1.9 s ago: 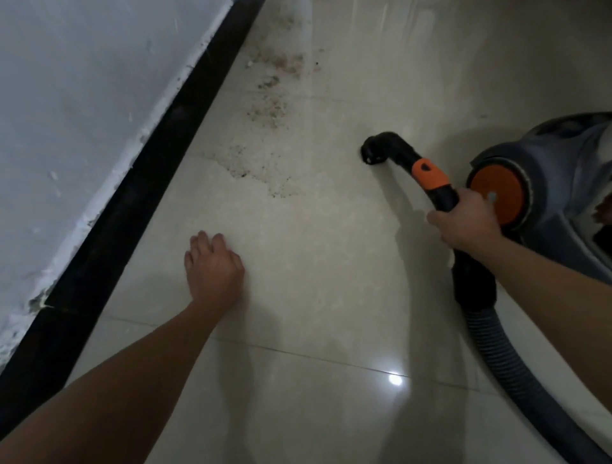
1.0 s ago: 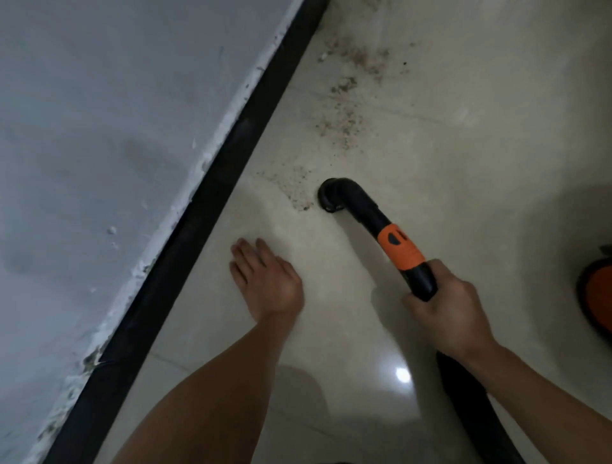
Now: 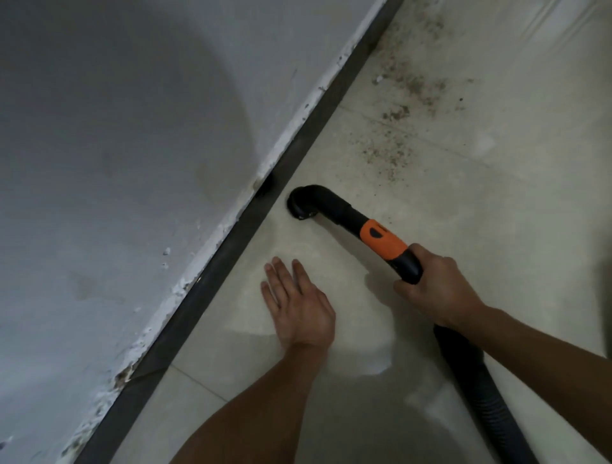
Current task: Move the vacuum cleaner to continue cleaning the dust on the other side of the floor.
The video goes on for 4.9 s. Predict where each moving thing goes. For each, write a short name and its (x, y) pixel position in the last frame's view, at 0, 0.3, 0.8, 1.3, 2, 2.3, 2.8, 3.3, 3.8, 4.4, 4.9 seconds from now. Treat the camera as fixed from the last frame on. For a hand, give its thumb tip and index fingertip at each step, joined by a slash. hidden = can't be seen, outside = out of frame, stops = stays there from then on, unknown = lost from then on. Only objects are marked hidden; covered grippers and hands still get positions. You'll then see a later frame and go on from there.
black vacuum hose wand with orange collar: (383, 240) (454, 297) (475, 274) (405, 193) (464, 247) (494, 234) (451, 215) (429, 160) (418, 214) (498, 227) (469, 168)
left hand: (311, 289)/(292, 267) (311, 291)/(291, 265) (316, 288)/(294, 260) (314, 246)/(294, 222) (314, 244)/(292, 224) (314, 246)/(291, 225) (316, 246)/(293, 225) (314, 244)/(292, 223) (314, 243)/(291, 225) (328, 237)/(316, 221) (340, 205)/(325, 188)
right hand: (398, 285)/(404, 271) (467, 348)/(480, 342) (482, 323)/(494, 312) (413, 233)/(426, 223) (472, 293)/(481, 288) (488, 281)/(499, 276) (452, 258)/(463, 253) (425, 200)/(436, 195) (425, 256)/(435, 247) (492, 272)/(503, 268) (465, 208)/(476, 202)

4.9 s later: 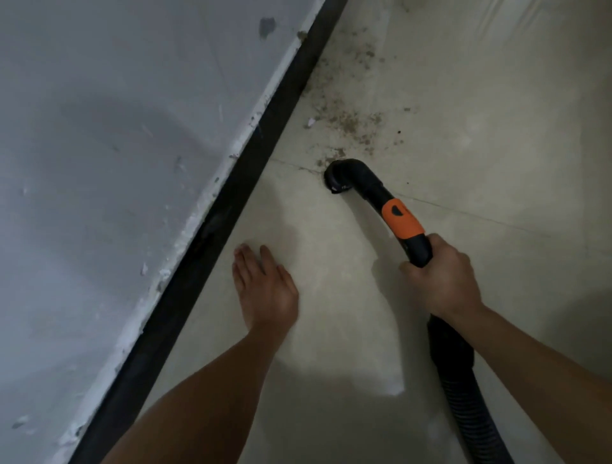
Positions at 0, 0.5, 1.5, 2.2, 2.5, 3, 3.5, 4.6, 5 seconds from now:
black vacuum hose wand with orange collar: (403, 219) (338, 174) (520, 335) (429, 219) (382, 172) (366, 157) (353, 131) (506, 199) (462, 170)
left hand: (277, 271)/(260, 253) (278, 270)/(262, 252) (276, 270)/(260, 254) (299, 214)/(281, 197) (297, 211)/(282, 199) (297, 211)/(281, 199) (300, 207)/(279, 189) (307, 198)/(293, 182) (308, 197)/(292, 178)
right hand: (406, 265)/(416, 257) (342, 214)/(351, 204) (510, 392)/(524, 388) (423, 264)/(433, 255) (381, 214)/(389, 204) (375, 193)/(381, 181) (359, 168)/(370, 156) (496, 248)/(507, 240) (462, 215)/(470, 208)

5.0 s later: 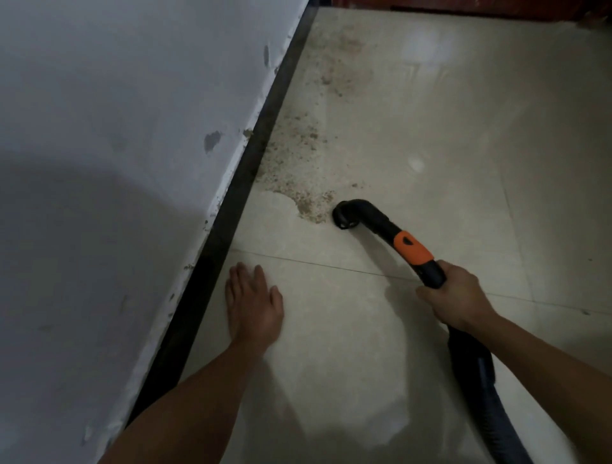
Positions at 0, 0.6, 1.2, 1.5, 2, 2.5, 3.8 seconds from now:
black vacuum hose wand with orange collar: (413, 249) (372, 238) (342, 203) (315, 181) (331, 222) (445, 237) (361, 181)
left hand: (273, 288)/(254, 268) (272, 290)/(254, 271) (273, 285)/(254, 268) (274, 286)/(255, 268) (271, 286)/(253, 269) (279, 257)/(268, 236) (275, 221)/(266, 209)
right hand: (422, 292)/(427, 285) (383, 277)/(388, 267) (352, 238)/(358, 229) (322, 213)/(330, 205) (342, 258)/(347, 249) (448, 279)/(454, 273) (364, 212)/(374, 206)

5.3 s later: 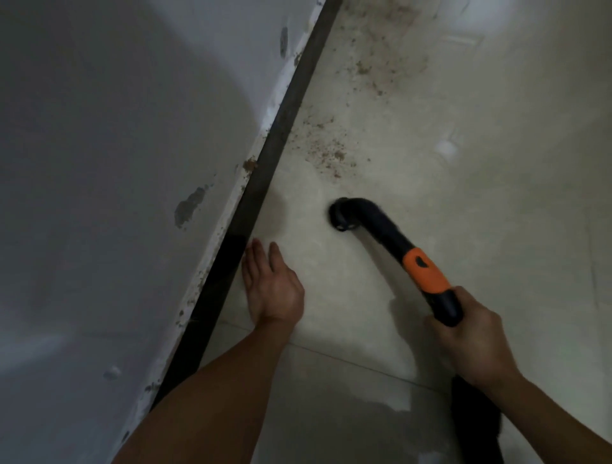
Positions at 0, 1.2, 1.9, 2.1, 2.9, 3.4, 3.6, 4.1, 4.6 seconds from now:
black vacuum hose wand with orange collar: (426, 272) (388, 164) (361, 142) (353, 148) (346, 204) (372, 210) (337, 223) (430, 284) (488, 291)
left hand: (281, 272)/(270, 250) (280, 269)/(270, 248) (284, 268)/(272, 248) (282, 270)/(272, 249) (282, 267)/(270, 243) (257, 332)/(249, 307) (257, 334)/(250, 308) (245, 370)/(242, 336) (309, 342)/(305, 316)
right hand: (429, 321)/(438, 311) (388, 207)/(398, 198) (362, 181)/(371, 172) (355, 189)/(364, 179) (356, 258)/(366, 248) (371, 253)/(381, 243) (339, 268)/(349, 256) (435, 336)/(442, 322) (491, 345)/(504, 336)

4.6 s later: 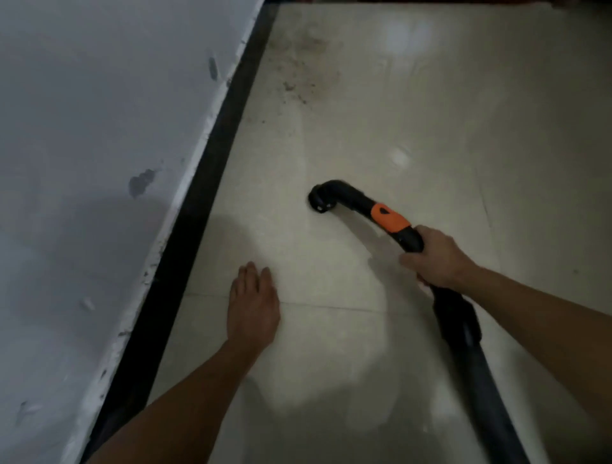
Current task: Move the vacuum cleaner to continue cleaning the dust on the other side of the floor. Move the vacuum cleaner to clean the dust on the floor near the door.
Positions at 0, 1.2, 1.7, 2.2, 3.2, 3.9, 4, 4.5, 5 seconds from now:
black vacuum hose wand with orange collar: (390, 218) hidden hidden hidden hidden outside outside outside outside
gray and orange canister vacuum cleaner: hidden hidden hidden hidden outside outside outside (561, 115) (561, 115)

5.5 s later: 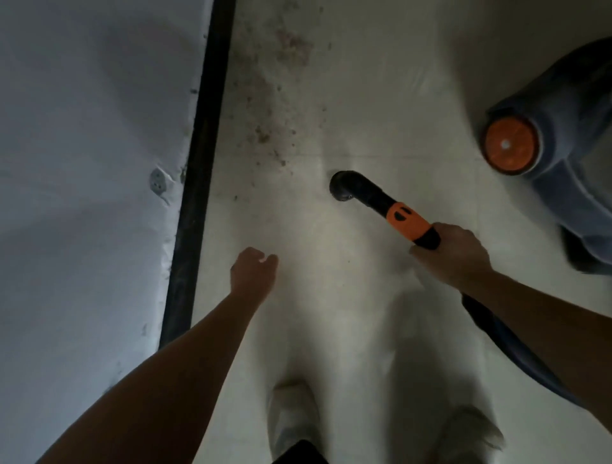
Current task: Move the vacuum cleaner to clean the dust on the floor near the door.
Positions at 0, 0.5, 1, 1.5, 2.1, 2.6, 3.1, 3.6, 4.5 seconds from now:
black vacuum hose wand with orange collar: (408, 222) (375, 213) (434, 257) (417, 281) (353, 232) (316, 194) (270, 192) (280, 167) (344, 203)
left hand: (273, 257)/(264, 258) (238, 265)/(230, 261) (237, 269)/(227, 258) (237, 269)/(227, 256) (234, 265)/(226, 252) stops
right hand: (412, 250)/(424, 250) (379, 239)/(390, 235) (442, 285)/(443, 276) (427, 304)/(437, 300) (354, 256)/(369, 247) (320, 217)/(331, 209) (276, 217)/(286, 206) (291, 196)/(296, 192) (357, 233)/(358, 229)

